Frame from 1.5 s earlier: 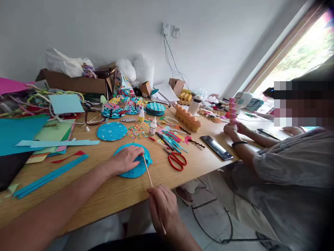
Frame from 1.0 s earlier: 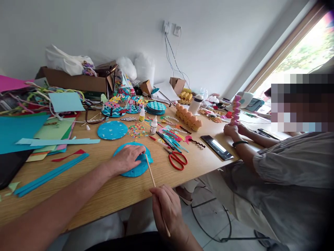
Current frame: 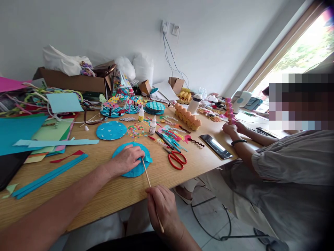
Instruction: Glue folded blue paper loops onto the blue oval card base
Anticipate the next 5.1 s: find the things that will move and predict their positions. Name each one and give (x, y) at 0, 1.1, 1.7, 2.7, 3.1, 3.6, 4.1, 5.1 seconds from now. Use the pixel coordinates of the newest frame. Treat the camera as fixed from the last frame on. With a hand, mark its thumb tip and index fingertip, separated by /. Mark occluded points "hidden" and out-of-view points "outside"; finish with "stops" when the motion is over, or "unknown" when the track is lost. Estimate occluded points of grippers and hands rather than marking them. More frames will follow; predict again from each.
thin wooden stick: (152, 195) (152, 193) (160, 194) (153, 194) (157, 192) (154, 193) (153, 193) (153, 196)
left hand: (140, 160)/(143, 161) (138, 161)/(143, 159) (138, 161)/(143, 158) (138, 161)/(145, 158) (138, 161)/(145, 156) (138, 161)/(146, 155) (137, 161)/(145, 155) (131, 161)/(141, 152)
right hand: (151, 195)/(145, 196) (150, 196)/(144, 198) (159, 196)/(153, 197) (151, 196)/(147, 201) (156, 196)/(151, 199) (152, 197)/(149, 204) (151, 198)/(148, 204) (153, 198)/(146, 201)

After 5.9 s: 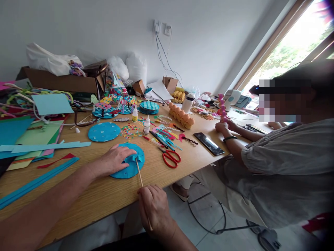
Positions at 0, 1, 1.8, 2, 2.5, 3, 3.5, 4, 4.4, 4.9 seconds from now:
thin wooden stick: (144, 193) (135, 192) (129, 195) (129, 195) (119, 200) (120, 199) (128, 200) (128, 195) stops
left hand: (126, 164)/(135, 155) (119, 166)/(128, 155) (106, 170)/(115, 158) (106, 171)/(114, 159) (100, 161)/(106, 164) (106, 165)/(110, 161) (108, 167)/(111, 161) (111, 167)/(115, 161) (112, 167)/(117, 161) (113, 165)/(119, 161)
right hand: (142, 198)/(137, 201) (133, 196)/(130, 202) (128, 199)/(122, 205) (127, 200)/(123, 206) (117, 205)/(112, 212) (118, 203)/(117, 212) (126, 205)/(120, 209) (125, 199)/(122, 206) (125, 199)/(123, 207) (128, 198)/(125, 205)

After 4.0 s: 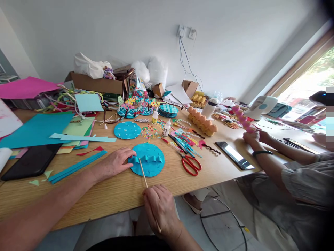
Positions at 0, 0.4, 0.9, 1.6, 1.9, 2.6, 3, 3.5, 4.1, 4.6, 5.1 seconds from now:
thin wooden stick: (149, 194) (148, 194) (151, 193) (154, 194) (151, 194) (158, 201) (153, 197) (152, 196) (160, 193) stops
left hand: (133, 164)/(136, 159) (134, 164)/(138, 159) (135, 163)/(140, 159) (135, 162)/(139, 160) (135, 162)/(139, 162) (134, 162)/(139, 160) (134, 163)/(139, 159) (134, 162)/(139, 160) (141, 163)/(146, 156) (144, 163)/(149, 157) (144, 163)/(149, 157)
right hand: (147, 198)/(143, 203) (147, 197)/(144, 205) (150, 197)/(147, 203) (153, 198)/(148, 204) (150, 199)/(147, 206) (160, 207)/(154, 212) (153, 200)/(148, 206) (152, 200)/(147, 206) (160, 195)/(154, 199) (157, 198)/(153, 204) (158, 200)/(154, 205)

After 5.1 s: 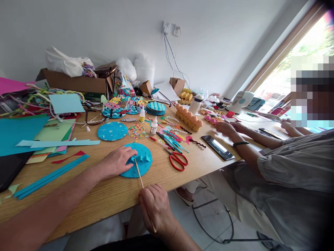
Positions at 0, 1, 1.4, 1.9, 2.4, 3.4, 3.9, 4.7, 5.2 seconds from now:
thin wooden stick: (145, 194) (151, 188) (153, 190) (149, 188) (174, 181) (151, 174) (154, 177) (156, 169) (160, 170)
blue oval card base with wavy paper loops: (134, 160) (134, 160) (134, 160) (134, 160) (134, 160) (129, 163) (127, 169) (126, 171) (130, 165)
left hand: (131, 164)/(136, 157) (135, 163)/(139, 156) (135, 163)/(139, 156) (135, 162)/(140, 156) (117, 145)/(120, 141) (117, 146)/(122, 146) (106, 160)/(113, 158) (106, 182)/(115, 174) (124, 181)/(123, 179)
right hand: (144, 200)/(141, 206) (149, 193)/(146, 198) (151, 194)/(146, 198) (147, 193)/(146, 200) (170, 183)/(166, 182) (145, 184)/(144, 175) (149, 184)/(147, 177) (150, 177)/(148, 169) (156, 178)/(152, 170)

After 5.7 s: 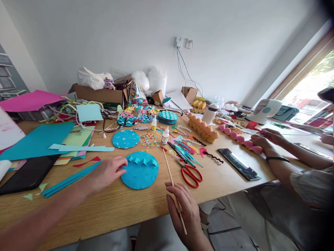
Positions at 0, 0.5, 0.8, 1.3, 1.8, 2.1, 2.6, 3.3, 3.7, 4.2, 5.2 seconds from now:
thin wooden stick: (174, 189) (156, 181) (145, 180) (168, 177) (172, 171) (170, 164) (166, 164) (170, 166) (164, 166) (161, 167) (155, 171)
left hand: (126, 170)/(127, 171) (123, 171)/(127, 161) (124, 172)/(126, 160) (126, 174)/(129, 159) (126, 173)/(128, 158) (125, 174)/(128, 160) stops
right hand: (170, 196)/(165, 191) (156, 192)/(150, 187) (143, 191)/(137, 178) (163, 181)/(162, 170) (174, 183)/(165, 167) (172, 172)/(166, 161) (169, 170)/(164, 164) (168, 165)/(162, 167) (165, 168)/(159, 159) (164, 169)/(157, 161) (162, 173)/(156, 164)

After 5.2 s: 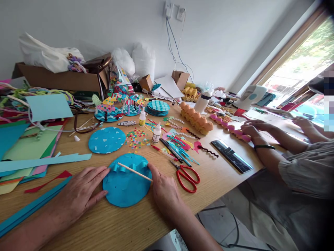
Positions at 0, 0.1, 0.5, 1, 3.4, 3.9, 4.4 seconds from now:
thin wooden stick: (146, 178) (147, 177) (151, 175) (154, 174) (169, 192) stops
left hand: (108, 192)/(112, 171) (108, 192)/(111, 171) (108, 193)/(112, 171) (106, 192)/(112, 170) outside (102, 191)/(110, 185) (111, 171)/(119, 162)
right hand: (154, 179)/(147, 168) (155, 179)/(147, 167) (156, 178)/(147, 167) (157, 175)/(149, 164) (161, 188)/(158, 191) (164, 189)/(160, 194) (146, 197)/(143, 202)

